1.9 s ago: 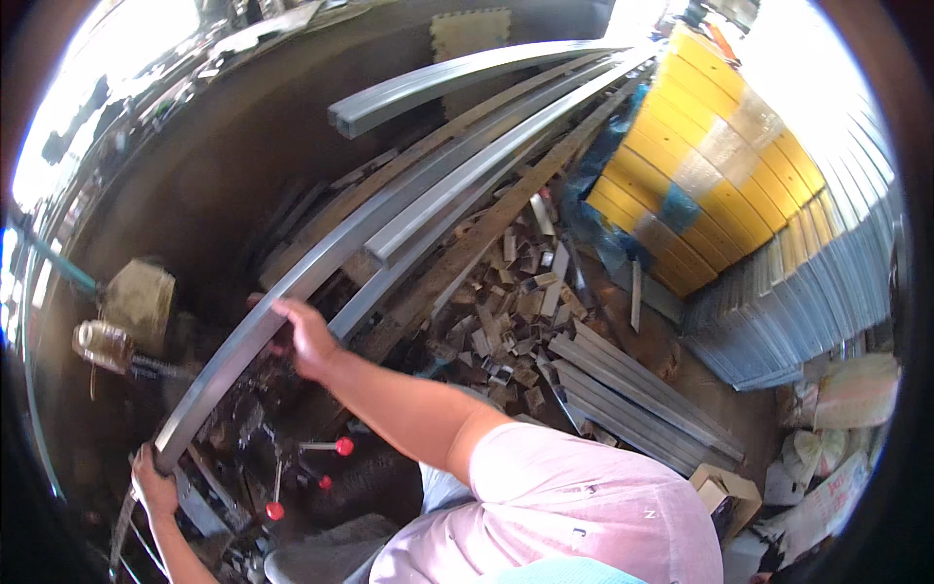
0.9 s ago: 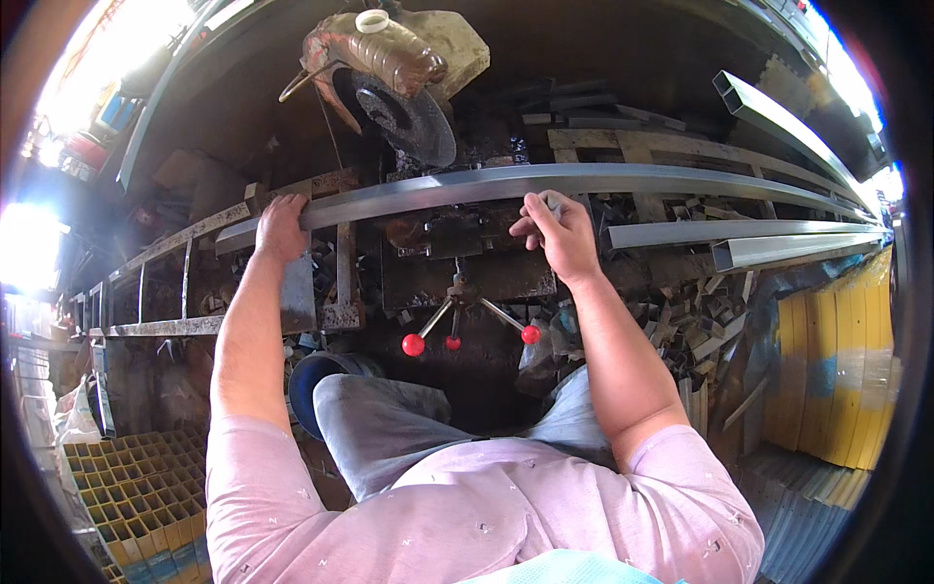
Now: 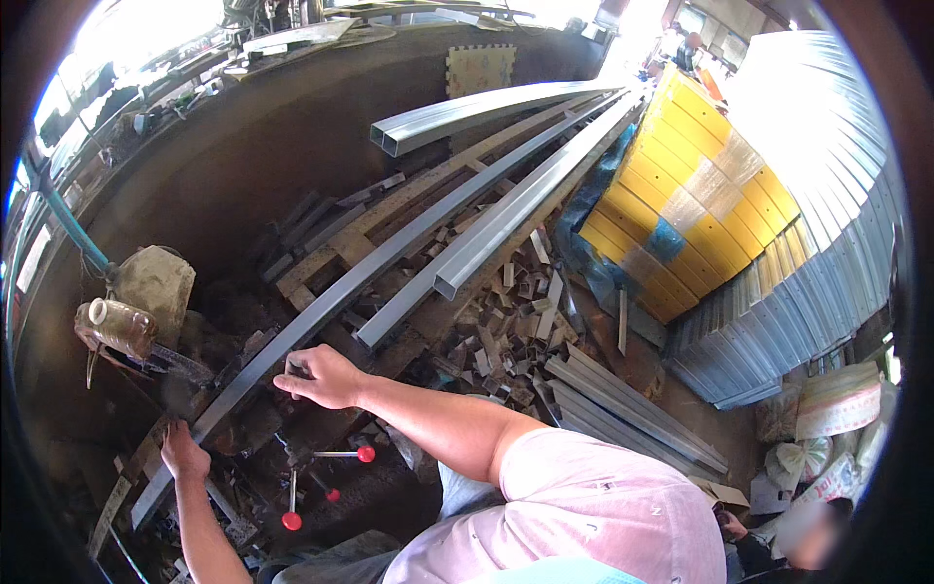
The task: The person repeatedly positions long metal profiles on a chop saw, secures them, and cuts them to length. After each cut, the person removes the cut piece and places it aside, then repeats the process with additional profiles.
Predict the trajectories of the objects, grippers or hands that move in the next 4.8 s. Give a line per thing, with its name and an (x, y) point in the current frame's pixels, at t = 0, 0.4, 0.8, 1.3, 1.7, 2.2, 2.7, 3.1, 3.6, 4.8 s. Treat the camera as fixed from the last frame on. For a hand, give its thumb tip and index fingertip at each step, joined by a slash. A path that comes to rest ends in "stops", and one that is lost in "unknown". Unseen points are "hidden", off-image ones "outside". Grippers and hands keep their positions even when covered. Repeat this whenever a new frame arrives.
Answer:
long square steel tube: (350, 282) (273, 353) (256, 370) (224, 407) (215, 411) (213, 414) (210, 417) (215, 417) (255, 372) (290, 339)
left hand: (188, 446)/(180, 422) (166, 482)/(155, 469) (199, 444)/(186, 423) (146, 504)/(137, 498) (183, 463)/(172, 447) (171, 475)/(159, 461) (154, 492)/(142, 478) (147, 503)/(137, 490) (151, 512)/(121, 493) (310, 490)/(293, 491)
right hand: (276, 382)/(297, 386) (296, 385)/(306, 390) (304, 384)/(315, 387) (304, 401)/(316, 400) (303, 441)/(312, 431) (317, 468)/(320, 454) (323, 480)/(321, 461) (319, 491)/(317, 471) (349, 479)/(348, 441) (325, 484)/(316, 461)

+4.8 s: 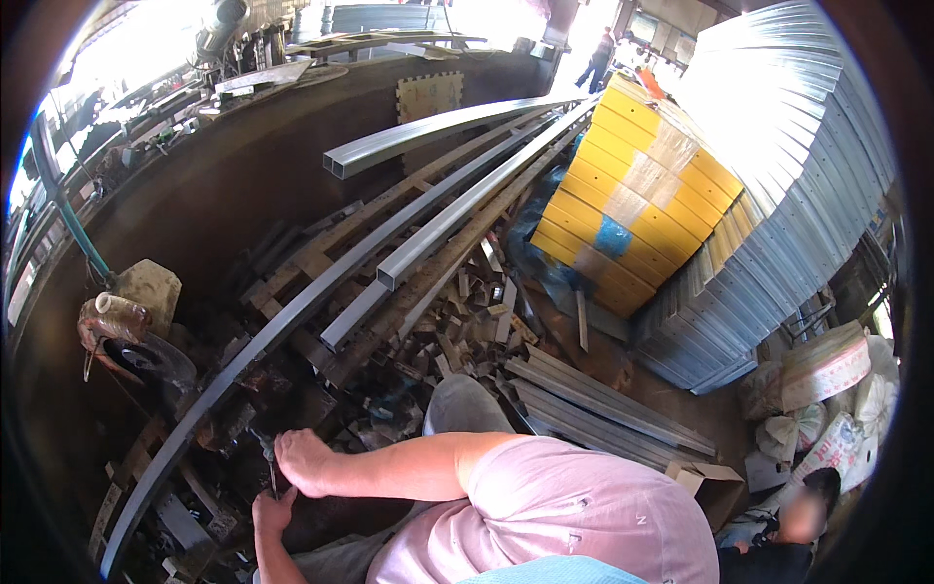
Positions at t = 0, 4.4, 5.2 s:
orange chop saw head with teal lever: (134, 333) hidden (187, 323)
left hand: (286, 494)/(271, 499) (294, 479)/(261, 478) (297, 482)/(278, 488)

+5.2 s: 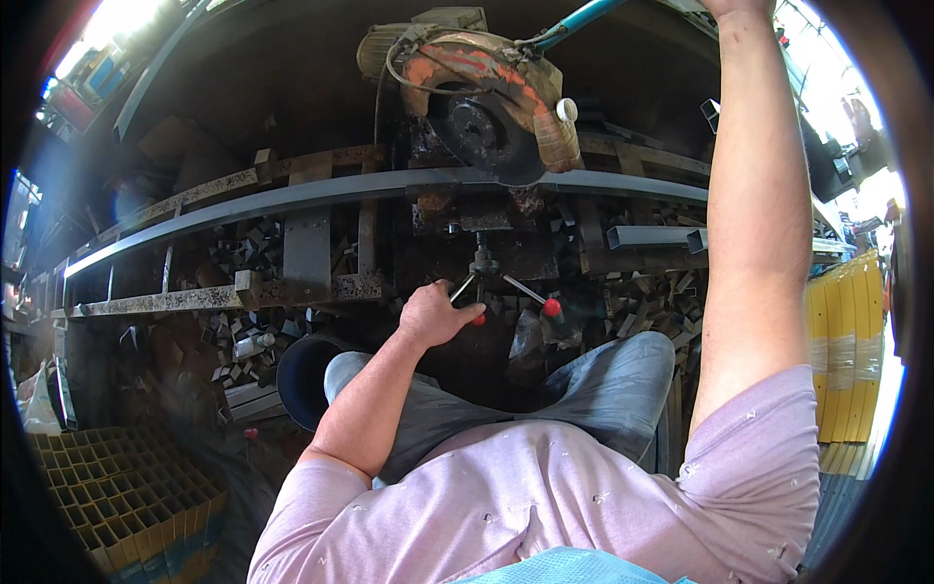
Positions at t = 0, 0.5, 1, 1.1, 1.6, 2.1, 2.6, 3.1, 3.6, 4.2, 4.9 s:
orange chop saw head with teal lever: (485, 102) (486, 102) (486, 105) (487, 105) (487, 109) (493, 104) (487, 104) (487, 105) (486, 104) (490, 107) (452, 57)

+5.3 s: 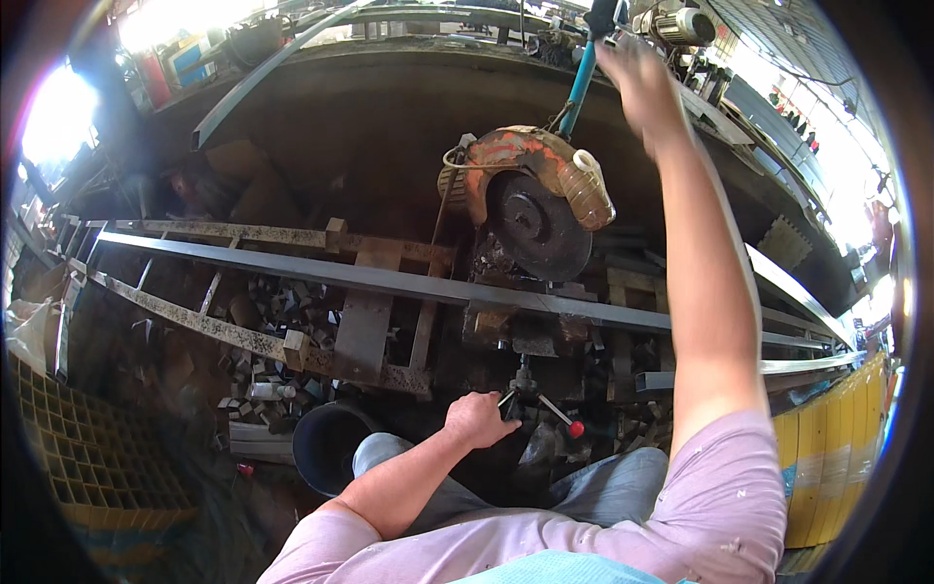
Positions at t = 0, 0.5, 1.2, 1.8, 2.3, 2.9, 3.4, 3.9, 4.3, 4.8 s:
long square steel tube: (504, 296) (504, 296) (504, 296) (504, 296) (504, 296) (532, 300) (657, 328) stops
shorter square steel tube: hidden hidden hidden hidden hidden hidden (350, 265) (298, 321) (254, 353) (266, 351)
vise handle with red knobs: (524, 388) (499, 375) (475, 360) (519, 392) stops
left hand: (518, 424)/(495, 402) (485, 414)/(463, 396) (482, 377)/(475, 392) (555, 379)/(545, 394) (448, 347)/(447, 354) (411, 281)/(404, 294) (393, 268)/(395, 274) (372, 320)/(377, 316) (226, 322)/(256, 306) (206, 345)/(251, 317)
right hand: (602, 52)/(607, 59) (515, 395)/(529, 408) (534, 378)/(534, 408) (577, 377)/(570, 388) (586, 392)/(578, 398) (575, 386)/(568, 396) (574, 382)/(570, 381) (534, 397)/(549, 357) (597, 447)/(616, 413) (708, 463)/(729, 436)

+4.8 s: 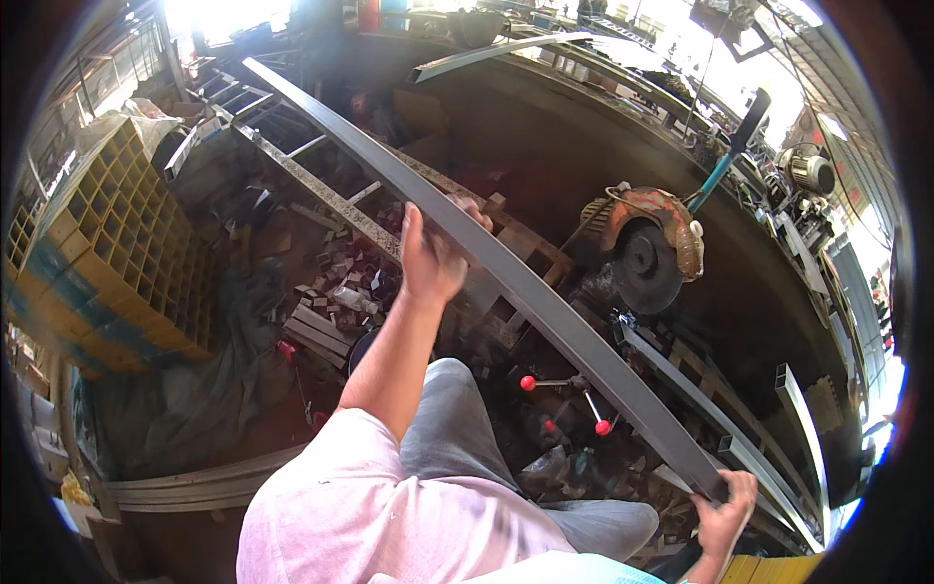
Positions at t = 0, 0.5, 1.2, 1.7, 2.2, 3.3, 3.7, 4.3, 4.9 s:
shorter square steel tube: (460, 226) (547, 241) (649, 275) (654, 288) (657, 281) (601, 252) (536, 191) (539, 127) (554, 75)
left hand: (402, 202)/(454, 203) (518, 203)/(546, 216) (653, 274)/(660, 270) (676, 342)/(678, 325) (654, 272)/(659, 276) (605, 422)/(603, 398) (496, 325)/(494, 314) (457, 212)/(452, 201) (547, 354)/(552, 324)
right hand: (694, 503)/(720, 480) outside/(730, 571) outside outside outside (564, 489)/(599, 487) (494, 393)/(529, 368) (561, 448)/(569, 443) (574, 446)/(581, 449)

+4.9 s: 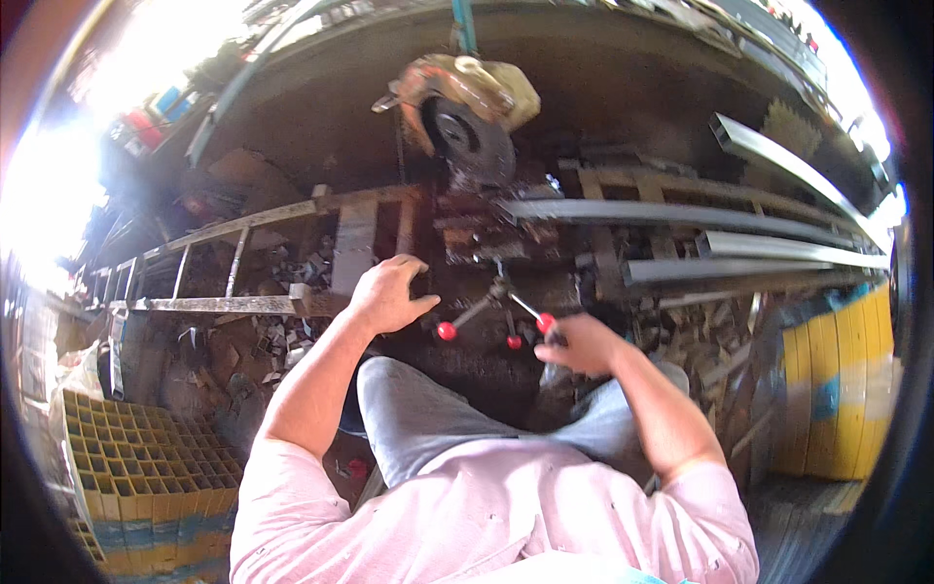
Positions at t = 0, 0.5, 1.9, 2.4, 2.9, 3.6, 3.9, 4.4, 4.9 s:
long square steel tube: (679, 215) (679, 215) (670, 236) (671, 238) (650, 257) (612, 294) (521, 331) (410, 402) (395, 426)
left hand: (435, 299)/(422, 267) (557, 255)/(547, 225) (529, 250)/(528, 222) (464, 256)/(468, 228) (297, 324)/(293, 293) (231, 415)/(220, 395) (275, 460)/(260, 437) (337, 487)/(320, 467) (371, 479)/(358, 461)
right hand: (537, 357)/(553, 350) (547, 332)/(572, 341) (572, 247)/(554, 258) (600, 224)/(582, 226) (609, 232)/(588, 233) (590, 271)/(552, 279) (527, 300)/(501, 314) (475, 314)/(439, 336) (508, 217)/(475, 242)

